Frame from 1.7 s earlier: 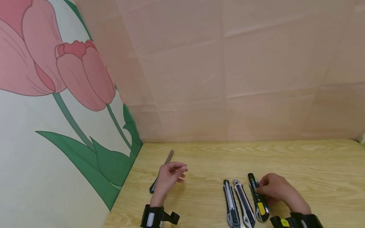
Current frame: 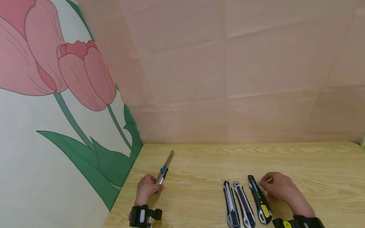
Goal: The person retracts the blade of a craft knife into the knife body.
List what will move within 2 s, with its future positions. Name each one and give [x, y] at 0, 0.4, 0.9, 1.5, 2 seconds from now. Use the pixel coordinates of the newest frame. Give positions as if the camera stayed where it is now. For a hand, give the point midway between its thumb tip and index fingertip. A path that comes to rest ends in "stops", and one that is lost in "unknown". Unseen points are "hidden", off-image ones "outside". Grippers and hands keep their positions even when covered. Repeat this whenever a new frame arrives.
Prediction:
teal and silver craft knife: [161, 177] [162, 177] [162, 176] [169, 173] [179, 170]
left hand: [169, 183] [168, 184] [169, 185] [175, 182] [185, 178]
right hand: [269, 183] [268, 177] [267, 175] [266, 173] [253, 172]

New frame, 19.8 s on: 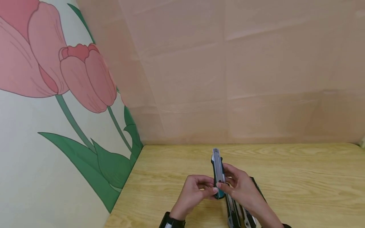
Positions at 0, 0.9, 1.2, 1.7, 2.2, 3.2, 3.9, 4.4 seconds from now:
teal and silver craft knife: [218, 174] [217, 175] [219, 177] [217, 185] [216, 192] [217, 201] [216, 206] [216, 207]
left hand: [227, 186] [226, 187] [227, 189] [224, 196] [223, 202] [224, 213] [223, 218] [219, 203]
right hand: [226, 174] [225, 174] [230, 170] [241, 166] [243, 166] [246, 167] [246, 169] [257, 163]

